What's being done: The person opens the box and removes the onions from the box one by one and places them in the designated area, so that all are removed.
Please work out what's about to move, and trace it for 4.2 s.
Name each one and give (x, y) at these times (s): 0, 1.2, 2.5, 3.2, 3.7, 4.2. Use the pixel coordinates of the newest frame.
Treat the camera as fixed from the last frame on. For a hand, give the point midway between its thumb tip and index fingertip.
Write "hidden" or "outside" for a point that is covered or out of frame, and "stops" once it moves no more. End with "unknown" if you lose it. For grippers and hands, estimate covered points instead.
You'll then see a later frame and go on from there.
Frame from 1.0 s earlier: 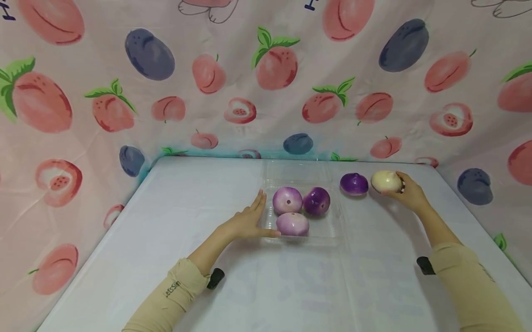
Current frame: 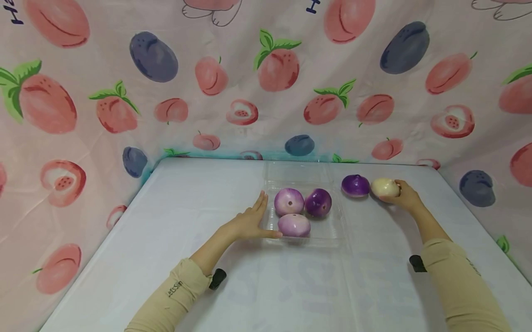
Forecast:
right hand: (390, 188) (389, 183) (379, 176) (343, 184) (331, 186) (319, 191)

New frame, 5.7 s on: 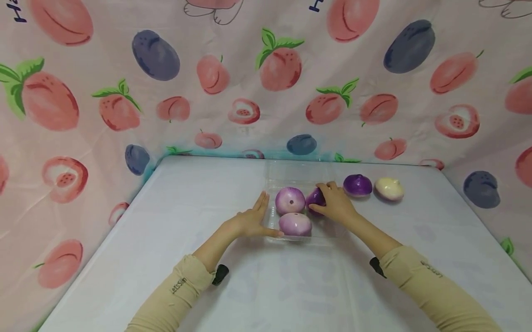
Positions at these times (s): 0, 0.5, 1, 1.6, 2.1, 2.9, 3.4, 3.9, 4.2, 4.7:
cream and purple onion: (317, 200) (317, 200) (320, 199) (323, 194) (326, 191) (326, 193) (330, 191) (339, 191) (345, 191) (360, 186)
right hand: (315, 195) (316, 196) (317, 194) (325, 189) (331, 189) (332, 194) (338, 193) (345, 193) (349, 191) (362, 188)

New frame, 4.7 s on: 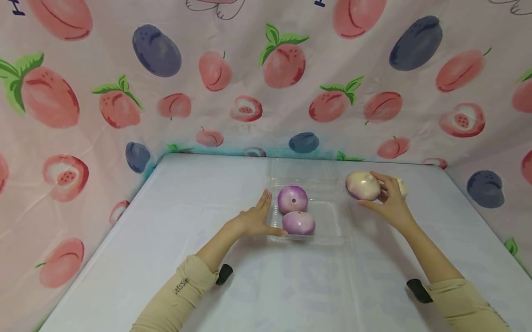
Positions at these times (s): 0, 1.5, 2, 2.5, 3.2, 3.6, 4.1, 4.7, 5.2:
cream and purple onion: (363, 185) (413, 177) (425, 174) (430, 180) (424, 189) stops
right hand: (366, 187) (415, 175) (427, 172) (432, 177) (427, 186) (422, 186) (424, 187) (427, 186) (426, 180)

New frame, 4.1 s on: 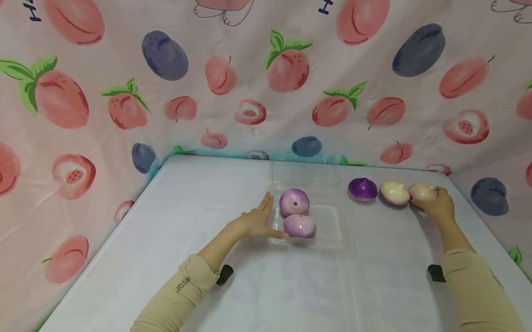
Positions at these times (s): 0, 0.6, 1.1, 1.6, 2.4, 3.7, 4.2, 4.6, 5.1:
right hand: (427, 193) (430, 192) (429, 186) (409, 181) (366, 186) (296, 223) (293, 224) (294, 222) (298, 219)

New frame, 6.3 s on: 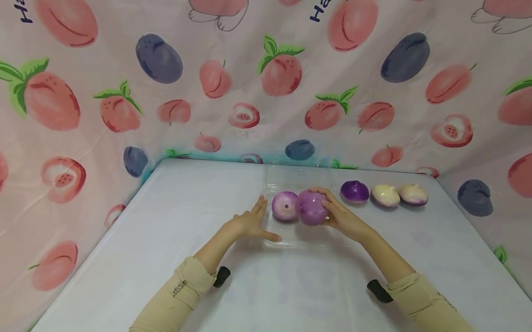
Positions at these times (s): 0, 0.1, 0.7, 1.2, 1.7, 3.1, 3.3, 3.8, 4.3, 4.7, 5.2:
light purple onion: (313, 208) (314, 205) (318, 202) (329, 208) (341, 207) (363, 215) (363, 219) (362, 218) (358, 220) stops
right hand: (315, 195) (316, 195) (320, 200) (333, 204) (343, 204) (365, 212) (364, 217) (363, 215) (358, 206) (350, 201) (328, 199)

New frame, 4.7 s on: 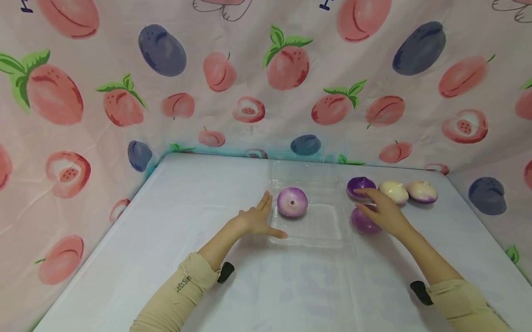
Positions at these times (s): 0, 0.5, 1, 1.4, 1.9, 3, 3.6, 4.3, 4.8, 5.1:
purple and white onion: (292, 202) (292, 202) (292, 202) (292, 202) (290, 203) (291, 210) (296, 208) (304, 199) (308, 196) (313, 197)
right hand: (358, 199) (335, 197) (310, 200) (301, 200) (289, 200) (293, 207) (294, 205) (305, 198) (310, 196) (312, 195)

